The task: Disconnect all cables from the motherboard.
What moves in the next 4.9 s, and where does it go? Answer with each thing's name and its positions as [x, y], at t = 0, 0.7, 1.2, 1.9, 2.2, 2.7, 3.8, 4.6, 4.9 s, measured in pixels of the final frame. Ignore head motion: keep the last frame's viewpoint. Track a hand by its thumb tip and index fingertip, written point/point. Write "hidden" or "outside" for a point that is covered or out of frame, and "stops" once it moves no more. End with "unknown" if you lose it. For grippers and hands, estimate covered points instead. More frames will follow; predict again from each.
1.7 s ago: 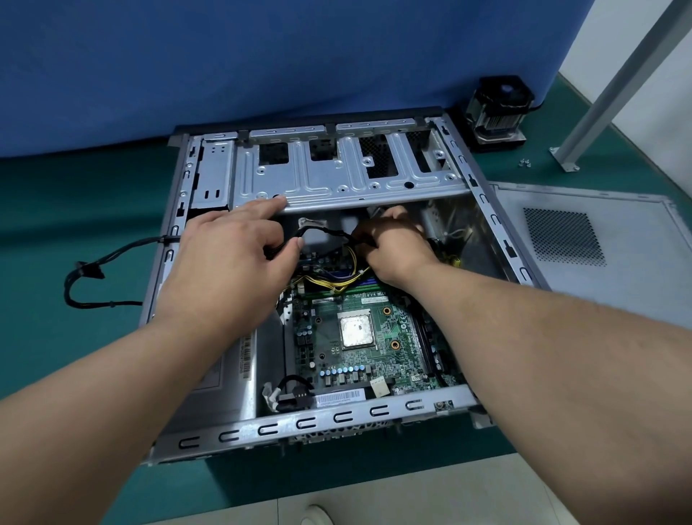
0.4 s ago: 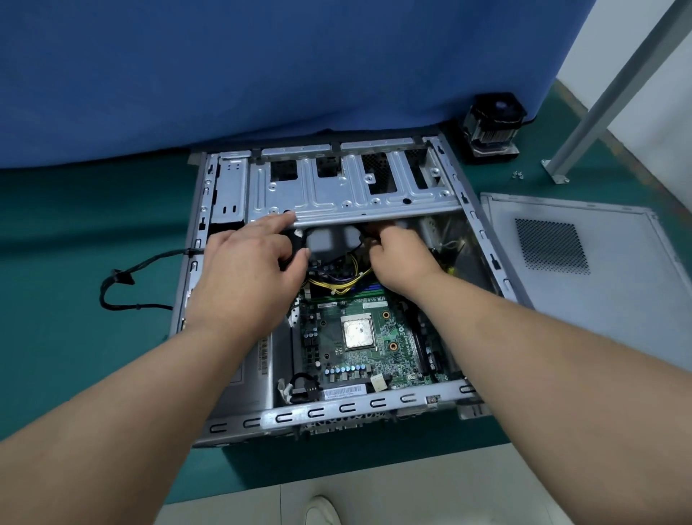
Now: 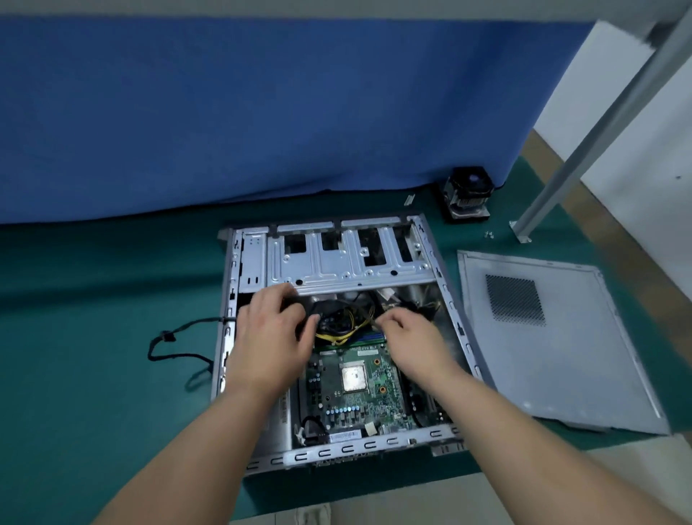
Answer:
black SATA power cable with white tag: [222, 319] [284, 277] [280, 109] [399, 65] [397, 213] [408, 221] [413, 254] [411, 248] [408, 256]
left hand: [315, 317]/[303, 327] [295, 303]/[271, 308] [271, 82]/[262, 84] [347, 72]/[338, 55] [334, 146]/[330, 146] [349, 171]/[339, 158] [382, 212]/[373, 239] [451, 304]/[435, 265] [437, 308]/[430, 280]
right hand: [392, 319]/[378, 328] [416, 269]/[412, 295] [371, 236]/[363, 253] [456, 169]/[455, 179] [465, 179]/[474, 184] [456, 189]/[443, 190] [445, 193]/[434, 214] [389, 206]/[376, 212] [384, 207]/[377, 220]

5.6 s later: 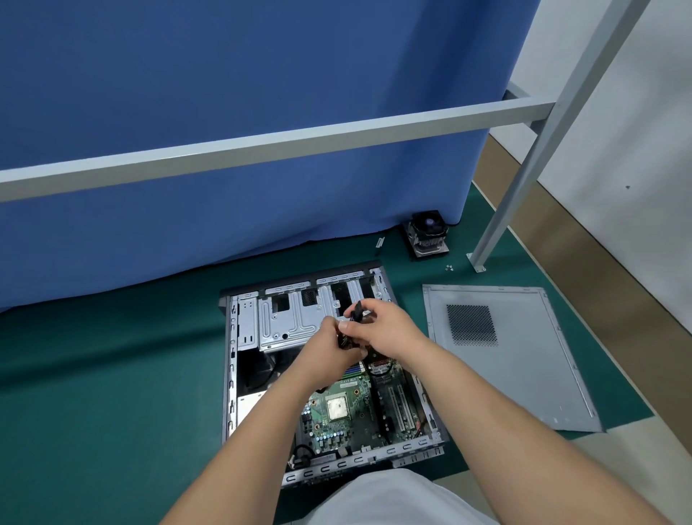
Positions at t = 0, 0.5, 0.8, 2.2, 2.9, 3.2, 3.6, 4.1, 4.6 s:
black SATA power cable with white tag: [350, 328] [359, 335] [365, 330] [399, 241] [391, 247] stops
left hand: [362, 350]/[348, 335] [366, 355]/[357, 341] [351, 341]/[342, 351] [337, 271]/[330, 274] [338, 271]/[329, 272] [333, 295]/[330, 278] [284, 352]/[281, 328] [282, 354]/[281, 327] [281, 357]/[282, 329]
right hand: [340, 324]/[345, 318] [360, 314]/[370, 316] [365, 311]/[373, 318] [398, 249]/[407, 259] [389, 256]/[395, 255] [373, 299]/[377, 282] [346, 383]/[334, 354] [358, 388]/[337, 362] [343, 353]/[334, 346]

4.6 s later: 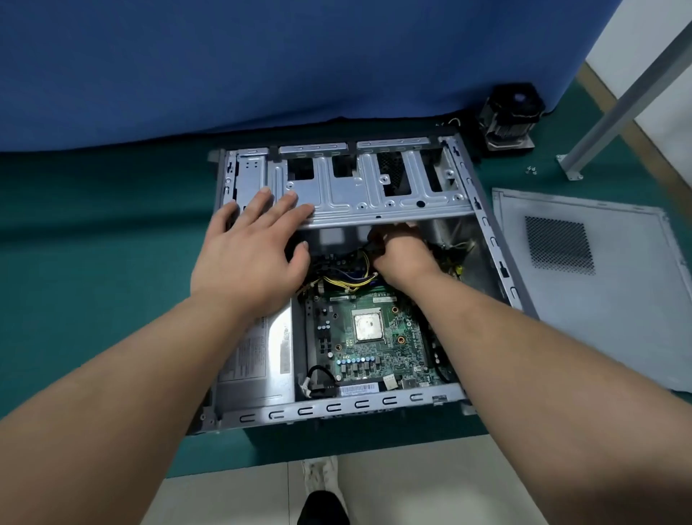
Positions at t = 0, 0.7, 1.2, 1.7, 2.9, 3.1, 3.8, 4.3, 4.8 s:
left hand: [300, 239]/[304, 202] [305, 239]/[308, 201] [306, 239]/[308, 201] [304, 239]/[308, 202] [311, 242]/[307, 207] [323, 252]/[320, 216] [371, 338]/[392, 306] [368, 329]/[392, 308] [367, 332]/[392, 307]
right hand: [383, 258]/[370, 248] [373, 251]/[359, 241] [376, 253]/[359, 243] [373, 253]/[359, 242] [403, 259]/[392, 250] [406, 256]/[395, 244] [399, 247]/[374, 235] [402, 250]/[378, 242] [400, 248]/[378, 240]

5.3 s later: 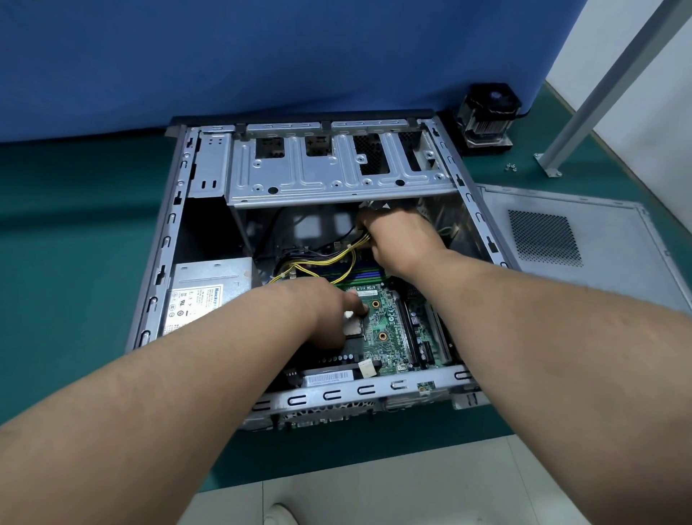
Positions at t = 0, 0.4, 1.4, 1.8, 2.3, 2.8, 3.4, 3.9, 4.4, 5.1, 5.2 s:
yellow and black power cable bundle with white connectors: [318, 261] [318, 263] [321, 266] [342, 248] [350, 293] [308, 257] [222, 208] [242, 199] [260, 187] [248, 195] [248, 190]
left hand: [344, 328]/[371, 305] [343, 330]/[373, 307] [341, 341]/[374, 306] [319, 283]/[341, 267] [308, 290]/[319, 286] [295, 266]/[286, 262] [208, 185]/[192, 195] [251, 179]/[239, 168] [251, 177]/[249, 180] [243, 170]/[240, 161] [246, 172]/[244, 172]
right hand: [382, 237]/[366, 226] [386, 250]/[369, 236] [423, 268]/[443, 272] [422, 261]/[442, 271] [423, 257]/[443, 272] stops

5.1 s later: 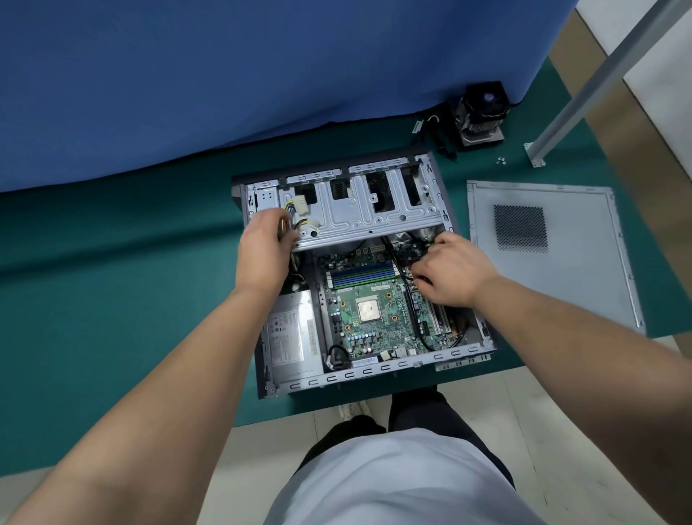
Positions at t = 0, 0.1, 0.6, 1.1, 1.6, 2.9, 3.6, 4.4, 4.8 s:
yellow and black power cable bundle with white connectors: [292, 233] [292, 229] [291, 226] [287, 227] [289, 232] [293, 219] stops
thin black wire with green connector: hidden hidden hidden hidden hidden [366, 238] [365, 238] [343, 277] [395, 253]
left hand: [293, 230]/[289, 222] [294, 230]/[292, 229] [285, 256]/[293, 236] [285, 251]/[293, 233] [288, 260]/[285, 233] [291, 248]/[296, 219] stops
right hand: [414, 273]/[429, 280] [415, 273]/[431, 280] [415, 274]/[431, 280] [414, 275]/[430, 281] [415, 274]/[430, 281] [333, 264]/[327, 260] [332, 265]/[327, 264] [349, 271]/[345, 272] [403, 247]/[399, 248]

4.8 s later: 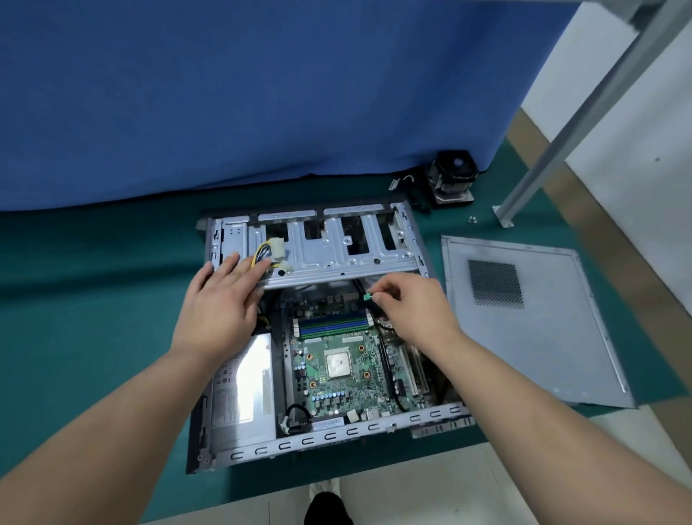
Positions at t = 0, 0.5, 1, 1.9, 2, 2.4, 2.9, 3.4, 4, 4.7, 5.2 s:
yellow and black power cable bundle with white connectors: [261, 257] [260, 252] [250, 248] [250, 264] stops
thin black wire with green connector: [370, 296] [379, 256] [378, 257] [381, 256] [384, 254] [376, 254] [389, 266] [384, 256] [387, 260] [391, 264] [391, 264]
black cable with yellow connector: hidden hidden hidden hidden hidden hidden hidden hidden hidden [408, 319] [395, 282]
left hand: [254, 288]/[264, 258] [257, 287]/[265, 251] [262, 286]/[260, 240] [405, 301]/[402, 296] [392, 296]/[395, 291] [356, 282]/[374, 249] [359, 295]/[375, 253] [365, 291]/[372, 248] [356, 299]/[377, 255] [348, 298]/[360, 258] [371, 268]/[375, 262]
right hand: [379, 289]/[374, 290] [395, 255]/[384, 258] [399, 257]/[383, 262] [401, 251]/[382, 250] [403, 250]/[383, 248] [384, 257]/[377, 243] [396, 277]/[398, 264] [392, 256]/[387, 253] [403, 262]/[394, 260] [377, 355]/[382, 337] [364, 353]/[367, 334]

